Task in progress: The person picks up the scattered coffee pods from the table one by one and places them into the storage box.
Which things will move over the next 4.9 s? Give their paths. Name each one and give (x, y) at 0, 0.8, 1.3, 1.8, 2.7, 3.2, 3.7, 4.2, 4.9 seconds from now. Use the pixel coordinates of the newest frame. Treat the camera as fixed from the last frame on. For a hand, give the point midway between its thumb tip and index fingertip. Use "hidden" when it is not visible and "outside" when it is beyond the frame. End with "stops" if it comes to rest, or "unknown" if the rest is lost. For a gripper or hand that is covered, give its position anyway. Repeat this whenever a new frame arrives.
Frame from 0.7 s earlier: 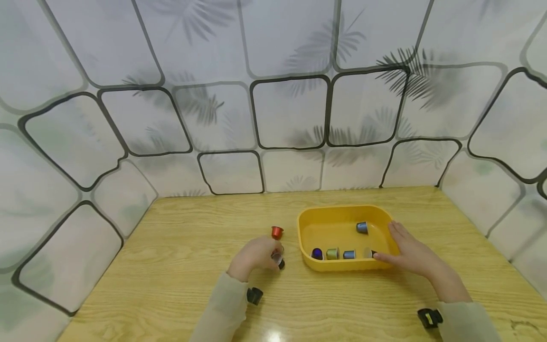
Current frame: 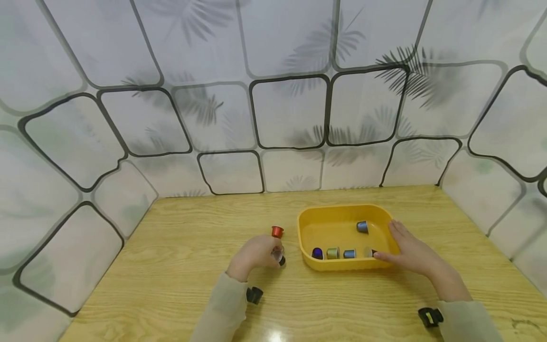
black coffee pod with silver lid: (280, 258) (281, 253) (285, 247) (292, 241) (309, 232) (311, 230) (312, 235) stops
left hand: (277, 258) (281, 253) (286, 249) (293, 243) (310, 237) (314, 233) (311, 237) stops

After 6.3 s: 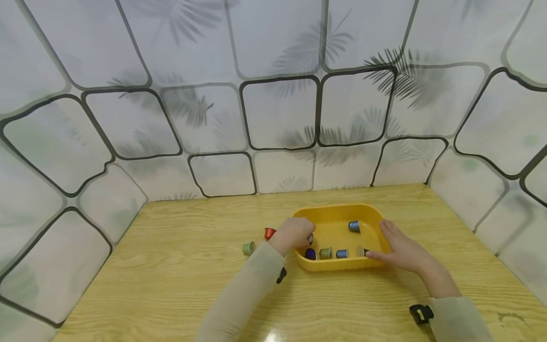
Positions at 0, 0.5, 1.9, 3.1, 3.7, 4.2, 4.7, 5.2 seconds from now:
left hand: (307, 236) (307, 238) (311, 236) (288, 233) (281, 238) (278, 244) (278, 243) (270, 246)

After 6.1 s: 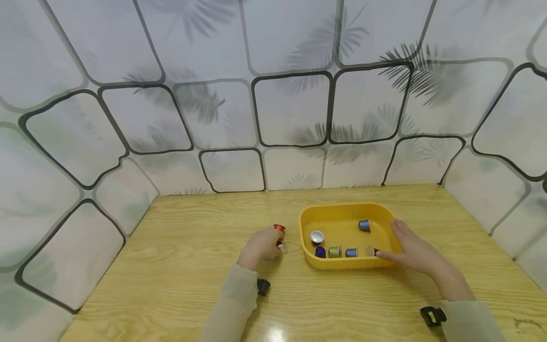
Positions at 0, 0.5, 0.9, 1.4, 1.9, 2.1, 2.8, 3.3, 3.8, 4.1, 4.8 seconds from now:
dark coffee pod: (281, 246) (282, 246) (284, 242) (285, 239) (288, 238) (290, 236) (297, 229) (311, 218) (320, 219) (322, 220) (323, 225)
left hand: (279, 248) (282, 247) (285, 244) (287, 240) (289, 240) (292, 238) (302, 231) (315, 223) (322, 221) (324, 222) (324, 226)

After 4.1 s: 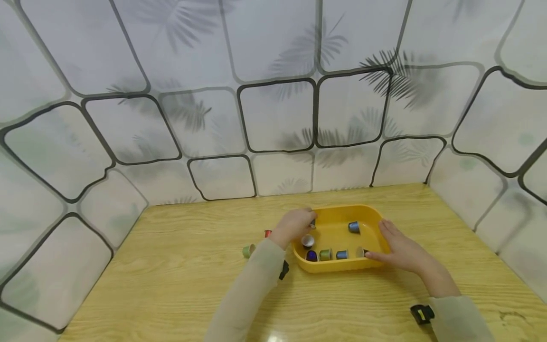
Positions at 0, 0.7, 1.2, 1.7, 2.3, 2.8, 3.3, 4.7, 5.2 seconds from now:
left hand: (313, 225) (314, 229) (315, 230) (314, 232) (313, 231) (317, 230) (320, 225) (281, 232) (269, 236)

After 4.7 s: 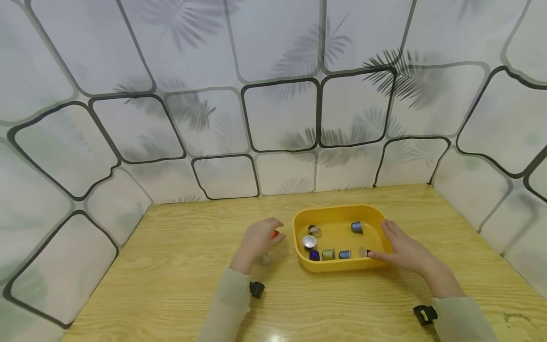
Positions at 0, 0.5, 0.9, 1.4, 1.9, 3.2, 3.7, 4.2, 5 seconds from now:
left hand: (284, 231) (272, 235) (265, 236) (262, 239) (258, 243) (254, 250) (253, 252) (254, 251) (251, 247)

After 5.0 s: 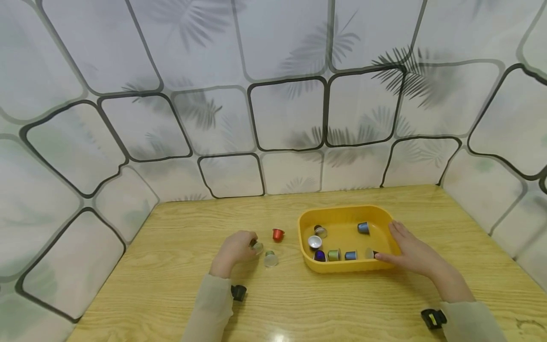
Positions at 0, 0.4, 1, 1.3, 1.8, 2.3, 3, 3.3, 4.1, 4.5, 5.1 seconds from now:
olive green coffee pod: (256, 245) (256, 243) (258, 243) (262, 243) (276, 238) (286, 231) (307, 224) (317, 227) (333, 232) (334, 236) (335, 240)
left hand: (257, 246) (257, 245) (259, 245) (263, 243) (276, 239) (289, 231) (308, 227) (317, 229) (331, 236) (335, 239) (334, 243)

